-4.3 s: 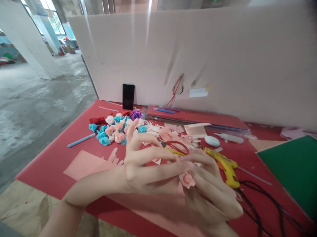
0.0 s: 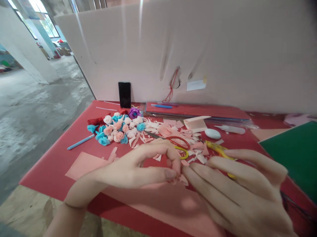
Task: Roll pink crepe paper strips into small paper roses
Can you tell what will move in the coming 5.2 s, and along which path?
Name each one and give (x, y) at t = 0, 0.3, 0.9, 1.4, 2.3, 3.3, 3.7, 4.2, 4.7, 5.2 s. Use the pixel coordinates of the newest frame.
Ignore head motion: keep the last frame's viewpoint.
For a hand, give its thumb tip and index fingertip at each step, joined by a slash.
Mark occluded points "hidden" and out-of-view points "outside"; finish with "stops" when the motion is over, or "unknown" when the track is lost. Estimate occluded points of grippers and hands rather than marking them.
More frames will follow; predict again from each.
small pink paper rose: (180, 179) (179, 177) (174, 170) (182, 187) (180, 182) (185, 180) (183, 183) (178, 187) (175, 188) (180, 187)
left hand: (181, 173)/(174, 178) (174, 169)/(171, 175) (173, 180)/(169, 175) (179, 177)/(174, 181) (179, 176)/(173, 182) (191, 187)/(177, 182) (185, 183)/(172, 182) (182, 177)/(178, 184) (183, 181)/(174, 188) (185, 185)/(177, 185)

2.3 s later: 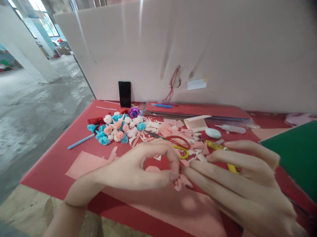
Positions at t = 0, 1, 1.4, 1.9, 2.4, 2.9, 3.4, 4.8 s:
small pink paper rose: (181, 182) (185, 179) (183, 182) (179, 187) (176, 188) (180, 186) (182, 183) (189, 166)
left hand: (180, 176)/(173, 182) (192, 187)/(177, 181) (185, 182)/(172, 181) (183, 177)/(179, 184) (184, 180)/(174, 187) (185, 185)/(177, 185) (182, 183)/(175, 184) (191, 171)/(188, 162)
right hand: (196, 167)/(183, 170) (185, 168)/(184, 181) (187, 171)/(181, 182) (194, 166)/(186, 182) (182, 172)/(166, 184) (180, 177)/(186, 196) (179, 177)/(182, 199) (182, 162)/(184, 182)

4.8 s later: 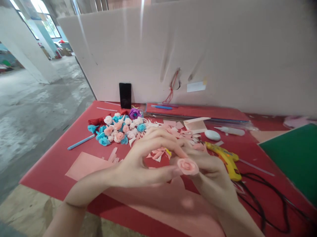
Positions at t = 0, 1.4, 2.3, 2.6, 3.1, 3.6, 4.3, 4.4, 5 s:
small pink paper rose: (188, 167) (181, 168) (174, 169) (174, 169) (174, 170) (181, 165) (183, 156) (182, 154) (175, 144)
left hand: (190, 172)/(187, 163) (183, 166)/(184, 159) (181, 163)/(188, 157) (180, 165)/(189, 158) (173, 160)/(187, 159) (171, 153)/(187, 159) (183, 159)/(186, 156) (184, 156)/(184, 151) (178, 147)/(176, 145)
right hand: (181, 162)/(183, 183) (185, 158)/(175, 162) (187, 159)/(175, 164) (187, 160)/(174, 162) (187, 158)/(176, 164) (186, 157)/(176, 162) (180, 157)/(175, 170) (180, 154)/(179, 172) (174, 150)/(164, 158)

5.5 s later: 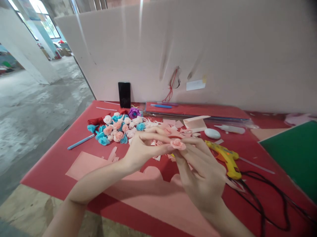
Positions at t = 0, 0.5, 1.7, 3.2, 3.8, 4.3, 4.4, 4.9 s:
small pink paper rose: (178, 145) (179, 151) (177, 158) (177, 138) stops
left hand: (179, 147)/(175, 143) (181, 157)/(178, 150) (180, 162)/(176, 157) (127, 166)/(129, 165) stops
right hand: (175, 148)/(162, 148) (174, 153)/(165, 163) (173, 156)/(172, 170) (177, 141)/(178, 153) (177, 142)/(179, 155) stops

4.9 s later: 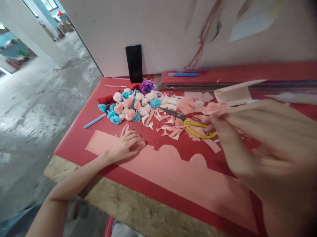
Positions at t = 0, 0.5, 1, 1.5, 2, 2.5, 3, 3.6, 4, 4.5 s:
small pink paper rose: (215, 109) (214, 110) (214, 110) (215, 110) (239, 117) hidden (247, 166) (226, 159) (231, 156) (225, 152)
pink crepe paper petal: (142, 143) (142, 143) (142, 142) (141, 142) (187, 134) (214, 121) (214, 136) (229, 141) (224, 138) (221, 137)
left hand: (142, 145)/(143, 143) (140, 146)/(143, 144) (140, 144)/(142, 145) (135, 142)/(139, 144) (175, 129)/(181, 124) (217, 127)/(221, 119) (212, 132)/(242, 136) unknown
right hand: (212, 119)/(214, 134) (210, 119)/(210, 134) (213, 119)/(214, 134) (210, 119)/(212, 133) (225, 125)/(220, 137) (247, 124)/(224, 132) (245, 147)/(210, 149) (227, 139)/(211, 152) (227, 136)/(209, 153) (219, 133)/(210, 155)

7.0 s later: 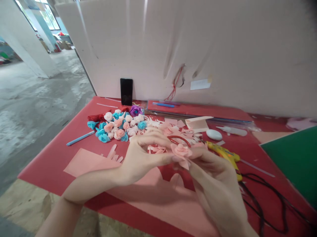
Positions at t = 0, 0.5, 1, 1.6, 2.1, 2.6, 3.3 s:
small pink paper rose: (182, 151) (177, 151) (179, 154) (178, 156) (180, 157) (179, 162) (169, 168)
left hand: (188, 159)/(180, 155) (181, 154)/(175, 155) (187, 158)/(174, 158) (188, 162)/(177, 163) (184, 170)/(185, 160) (188, 172)/(186, 143) (169, 174)/(191, 157)
right hand: (178, 156)/(182, 161) (172, 156)/(175, 160) (175, 157)/(179, 169) (186, 160)/(183, 170) (185, 162)/(186, 170) (185, 164)/(184, 176) (184, 172)/(180, 180)

